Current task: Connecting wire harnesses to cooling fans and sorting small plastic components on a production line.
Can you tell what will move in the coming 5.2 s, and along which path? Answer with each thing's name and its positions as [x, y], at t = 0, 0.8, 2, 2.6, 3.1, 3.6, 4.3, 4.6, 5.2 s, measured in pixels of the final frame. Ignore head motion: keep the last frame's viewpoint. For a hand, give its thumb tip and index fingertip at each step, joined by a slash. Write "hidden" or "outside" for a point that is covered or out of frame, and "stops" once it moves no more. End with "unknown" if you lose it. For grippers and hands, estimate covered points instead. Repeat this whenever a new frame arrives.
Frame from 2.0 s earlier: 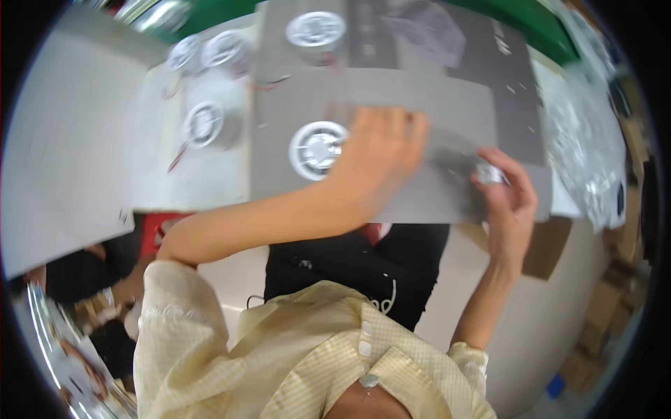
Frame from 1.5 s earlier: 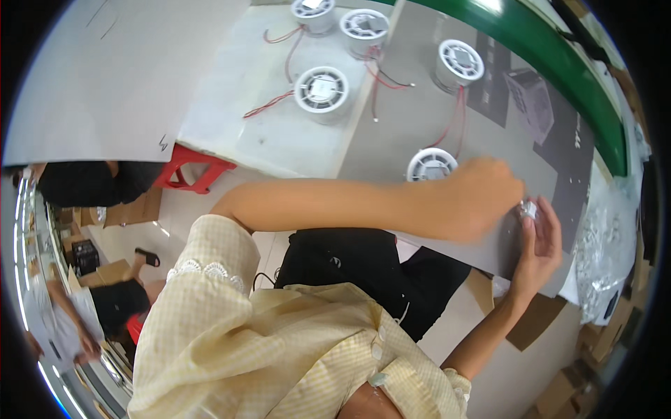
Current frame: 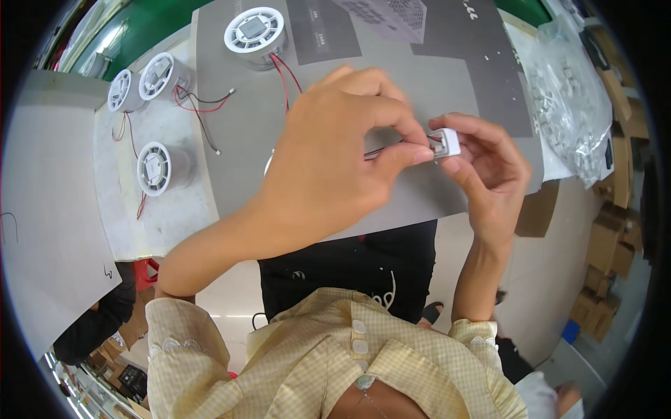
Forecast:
round white cooling fan with wires: [273, 164] [273, 164] hidden [342, 165] [355, 172] [354, 170] outside [170, 6] [107, 46]
small white plastic clip: [445, 144] [416, 155] [384, 160] [383, 159] [393, 175] [395, 173] [203, 13] [179, 1] [127, 32]
left hand: [409, 153]/[410, 141] [369, 167]/[366, 146] [343, 165]/[343, 155] [337, 193]/[360, 134] [352, 201]/[370, 136] [355, 202]/[371, 132] outside [147, 30]/[150, 13] [134, 91]/[120, 65]
right hand: [438, 161]/[444, 118] [417, 171]/[423, 138] [385, 175]/[385, 152] [389, 175]/[386, 152] [396, 188]/[396, 162] [394, 182]/[397, 157] [570, 99]/[579, 73] [570, 101]/[572, 92] [543, 60]/[551, 64]

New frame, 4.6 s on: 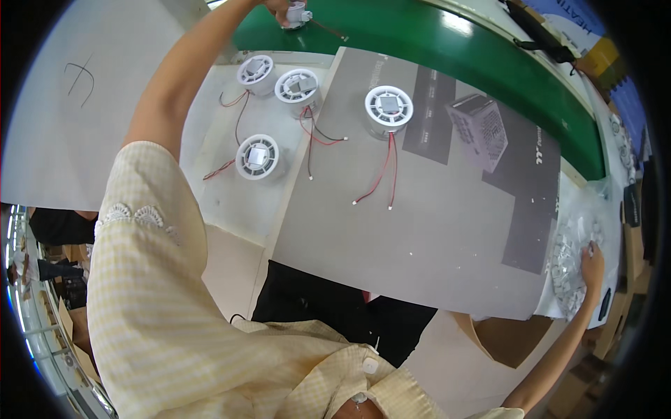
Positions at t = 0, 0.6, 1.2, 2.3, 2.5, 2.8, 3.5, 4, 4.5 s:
round white cooling fan with wires: [296, 15] [235, 23] stops
round white cooling fan with wires: [257, 74] [231, 70] [427, 226] [370, 213] stops
small white plastic clip: [306, 16] [260, 20] [260, 20] [260, 20] [260, 20] [260, 20] [260, 20] hidden hidden
small white plastic clip: hidden hidden [530, 220] [503, 234] [490, 244] [489, 267] [504, 255] [495, 254] [483, 261]
left hand: [268, 25]/[277, 9] [245, 79]/[245, 47] [429, 242]/[428, 191] [401, 225]/[400, 219] [388, 242]/[385, 235] [396, 226]/[399, 217] [474, 246]/[472, 238] [473, 258]/[472, 251] [475, 241]/[476, 237]
right hand: [584, 241]/[589, 233] [575, 200]/[580, 204] [532, 222]/[531, 208] [494, 237]/[499, 224] [485, 245]/[488, 232] [486, 265]/[486, 252] [503, 266]/[515, 232] [493, 266]/[500, 236] [475, 269]/[489, 243]

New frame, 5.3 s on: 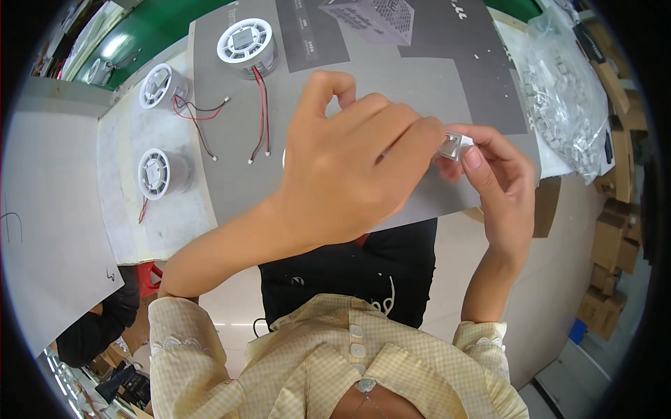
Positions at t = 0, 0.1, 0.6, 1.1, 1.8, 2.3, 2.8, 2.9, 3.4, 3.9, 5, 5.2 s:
round white cooling fan with wires: [285, 160] [285, 160] [285, 160] [338, 170] [348, 172] [350, 169] [351, 170] [352, 171] [359, 175] outside [119, 39] [119, 39]
round white cooling fan with wires: [160, 174] [160, 174] [160, 174] [160, 174] [160, 174] [160, 174] [160, 174] [160, 174] [160, 174] [160, 174] [170, 189] [241, 231]
small white plastic clip: [454, 147] [459, 147] [427, 155] [373, 172] [402, 181] [410, 183] [418, 186] [420, 187] [415, 177] hidden [135, 22] [135, 22]
left hand: [422, 137]/[427, 140] [421, 141]/[429, 145] [399, 178]/[400, 149] [341, 204]/[356, 137] [357, 203]/[365, 136] [359, 201]/[369, 136] [362, 200]/[371, 135] [361, 200]/[372, 136] [369, 195]/[383, 142] outside [193, 196]/[166, 156] [233, 227]/[258, 192]
right hand: [460, 155]/[448, 130] [457, 156]/[444, 132] [438, 171]/[440, 140] [400, 185]/[391, 161] [399, 188]/[398, 161] [398, 187]/[397, 161] [399, 185]/[400, 157] [397, 187]/[398, 158] [403, 187]/[405, 160] [547, 112]/[570, 74] [561, 60]/[561, 52] [537, 60]/[542, 54]

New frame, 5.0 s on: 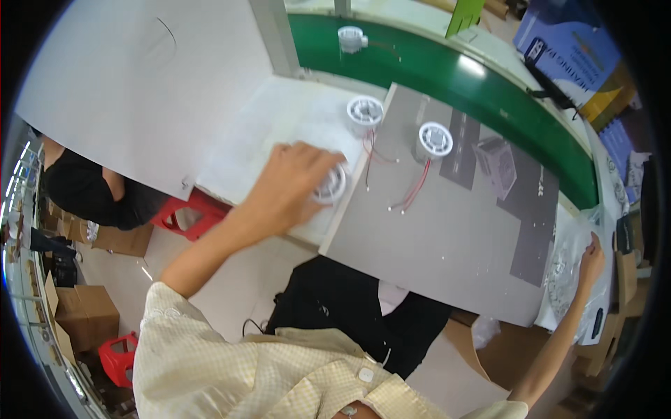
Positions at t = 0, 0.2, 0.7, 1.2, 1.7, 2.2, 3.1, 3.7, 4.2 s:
round white cooling fan with wires: [328, 182] [386, 243] [393, 233] [399, 225] [404, 218] stops
small white plastic clip: hidden [574, 233] [590, 250] [536, 269] [489, 252] [508, 260] [497, 258] [501, 257] [493, 263]
left hand: [328, 199]/[341, 161] [358, 239]/[406, 229] [407, 249]/[438, 228] [429, 230]/[446, 228] [465, 246]/[458, 240] [482, 245]/[482, 241] [475, 254]/[481, 248] [477, 253]/[479, 247] [479, 258]/[477, 252]
right hand: [589, 239]/[591, 232] [570, 235]/[576, 232] [583, 246]/[590, 237] [534, 276]/[543, 247] [491, 260]/[498, 243] [513, 266]/[511, 244] [495, 265]/[506, 245] [492, 265]/[507, 247] [485, 268]/[503, 247]

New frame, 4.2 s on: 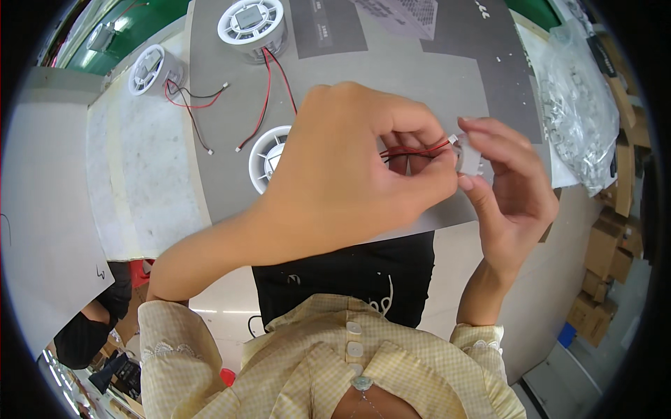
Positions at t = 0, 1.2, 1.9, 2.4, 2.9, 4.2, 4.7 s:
round white cooling fan with wires: [274, 161] [274, 161] [274, 161] [274, 161] [274, 161] [319, 192] [327, 203]
small white plastic clip: [469, 158] [438, 153] [451, 152] [434, 150] [415, 154] [374, 177] [379, 180]
left hand: [438, 162]/[430, 154] [387, 177]/[390, 165] [396, 172]/[391, 159] [404, 164]/[396, 145] [378, 167]/[371, 160] [329, 212]/[346, 148] [333, 219]/[357, 163]
right hand: [457, 170]/[476, 125] [442, 170]/[436, 127] [445, 173]/[447, 122] [429, 174]/[436, 127] [424, 175]/[422, 143] [376, 200]/[371, 173] [377, 203]/[372, 178]

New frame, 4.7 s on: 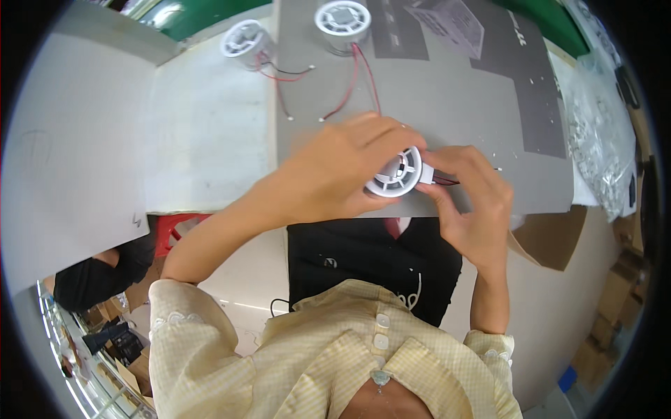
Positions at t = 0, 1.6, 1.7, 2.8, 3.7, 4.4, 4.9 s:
round white cooling fan with wires: [393, 170] [193, 1] stops
round white cooling fan with wires: [247, 43] [256, 35] [257, 37] [354, 105] hidden hidden hidden
small white plastic clip: [426, 174] outside outside hidden hidden hidden hidden
small white plastic clip: hidden hidden hidden [546, 151] [516, 153] [507, 157] [503, 144]
left hand: [389, 193]/[418, 144] [241, 75]/[280, 39] [245, 74]/[279, 41] [407, 143]/[443, 128] [488, 137]/[485, 129] [491, 141]/[485, 131] [476, 141]/[488, 134]
right hand: [428, 184]/[429, 158] [594, 117]/[592, 114] [593, 117]/[591, 113] [542, 159]/[546, 126] [520, 161]/[521, 135] [506, 169]/[520, 142] [505, 153]/[502, 127]

